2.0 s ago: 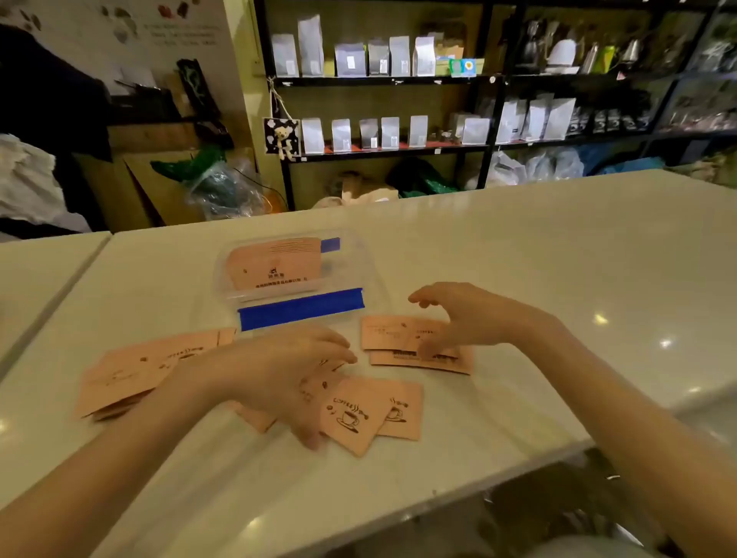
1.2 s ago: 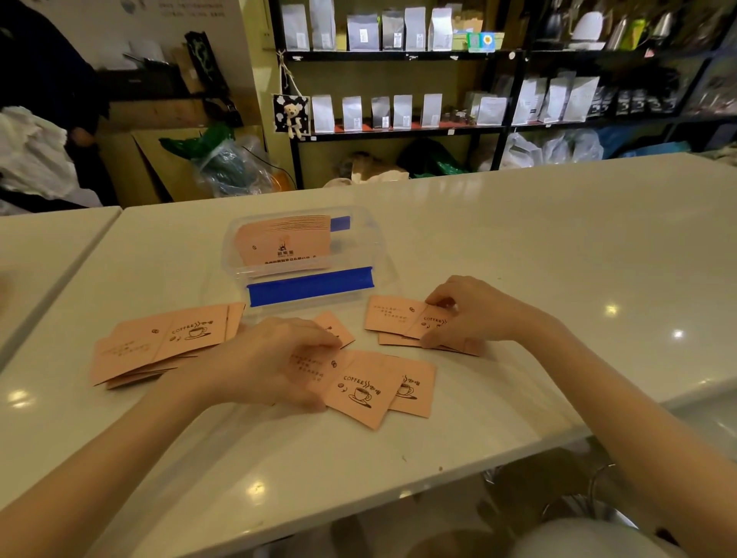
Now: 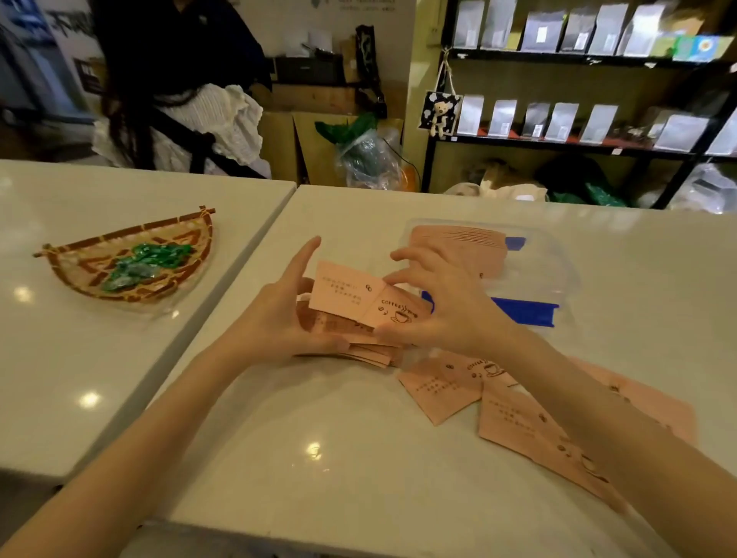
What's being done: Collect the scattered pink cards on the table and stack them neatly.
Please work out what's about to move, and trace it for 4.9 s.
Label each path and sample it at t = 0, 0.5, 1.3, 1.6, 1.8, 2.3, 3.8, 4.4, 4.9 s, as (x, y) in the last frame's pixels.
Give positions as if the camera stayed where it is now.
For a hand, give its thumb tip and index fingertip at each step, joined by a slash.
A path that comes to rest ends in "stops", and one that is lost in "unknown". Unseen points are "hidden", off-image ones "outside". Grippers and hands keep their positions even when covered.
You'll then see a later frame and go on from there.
pink card with coffee cup print: (368, 300) (374, 323) (408, 343) (408, 343) (408, 343) (408, 343) hidden hidden hidden
pink card with coffee cup print: (454, 382) (454, 382) (454, 382) (460, 374) (458, 375) (461, 340) hidden (370, 311) (370, 311)
pink card with coffee cup print: (544, 441) (544, 441) (544, 441) (530, 418) (546, 387) (489, 278) hidden hidden hidden
pink card with company logo: (639, 400) (639, 400) (639, 400) (639, 400) (639, 400) (639, 400) (639, 400) (639, 400) (654, 400)
left hand: (352, 343)/(324, 232) (380, 355)/(375, 282) (507, 420)/(474, 346) (494, 414)/(455, 369) (492, 414)/(455, 363) (465, 376)/(460, 321) (444, 302)/(446, 267) (649, 424)/(647, 327) (624, 420)/(632, 348)
right hand: (372, 326)/(374, 276) (386, 343)/(381, 283) (548, 470)/(526, 382) (554, 467)/(536, 390) (573, 435)/(552, 367) (508, 312)/(497, 255) (430, 300)/(426, 235) (640, 403)/(633, 322) (638, 430)/(630, 367)

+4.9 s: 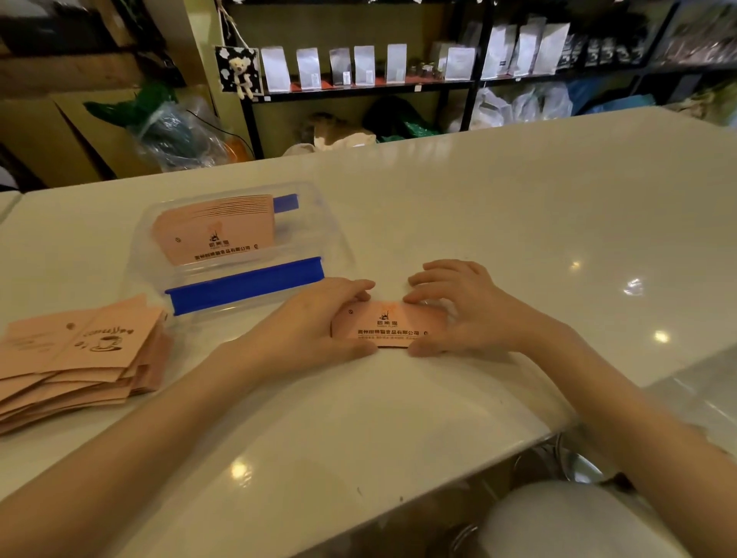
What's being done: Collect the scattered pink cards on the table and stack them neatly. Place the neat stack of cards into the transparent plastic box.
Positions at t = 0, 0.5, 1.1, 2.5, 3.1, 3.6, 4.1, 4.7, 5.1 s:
pink card with company logo: (389, 324) (325, 277) (79, 307) (105, 367) hidden hidden hidden hidden hidden
stack of pink cards: (78, 368) (78, 368) (78, 368) (91, 368) (93, 400) (207, 353) (208, 362) (210, 360) (212, 356)
left hand: (385, 348)/(385, 277) (315, 306)/(310, 243) outside/(23, 273) (30, 388)/(64, 363) (32, 446)/(51, 361) (180, 389)/(179, 317) (171, 406)/(154, 317) (198, 422)/(166, 330) (202, 414)/(161, 328)
right hand: (403, 350)/(396, 293) (338, 297)/(322, 239) (59, 334)/(58, 256) (75, 369)/(108, 332) (90, 413)/(112, 350) (213, 382)/(214, 306) (245, 392)/(228, 312) (235, 409)/(222, 319) (235, 406)/(225, 303)

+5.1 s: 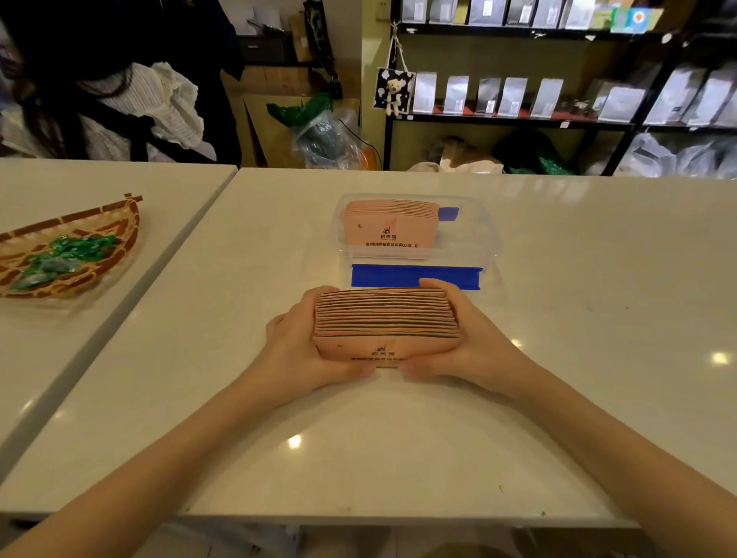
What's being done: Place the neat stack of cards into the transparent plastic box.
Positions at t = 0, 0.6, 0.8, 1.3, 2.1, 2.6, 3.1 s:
stack of pink cards: (386, 327) (386, 320) (388, 322) (389, 314) (395, 215) (391, 234) (390, 232)
left hand: (380, 370)/(359, 292) (371, 352)/(351, 302) (365, 354)/(354, 296) (363, 337)/(372, 291) (368, 233)/(371, 199) (366, 250)/(373, 220) (360, 241)/(364, 214)
right hand: (400, 373)/(404, 287) (396, 357)/(406, 300) (408, 356)/(411, 283) (418, 333)/(407, 289) (418, 226)/(413, 196) (415, 248)/(408, 216) (415, 239)/(409, 211)

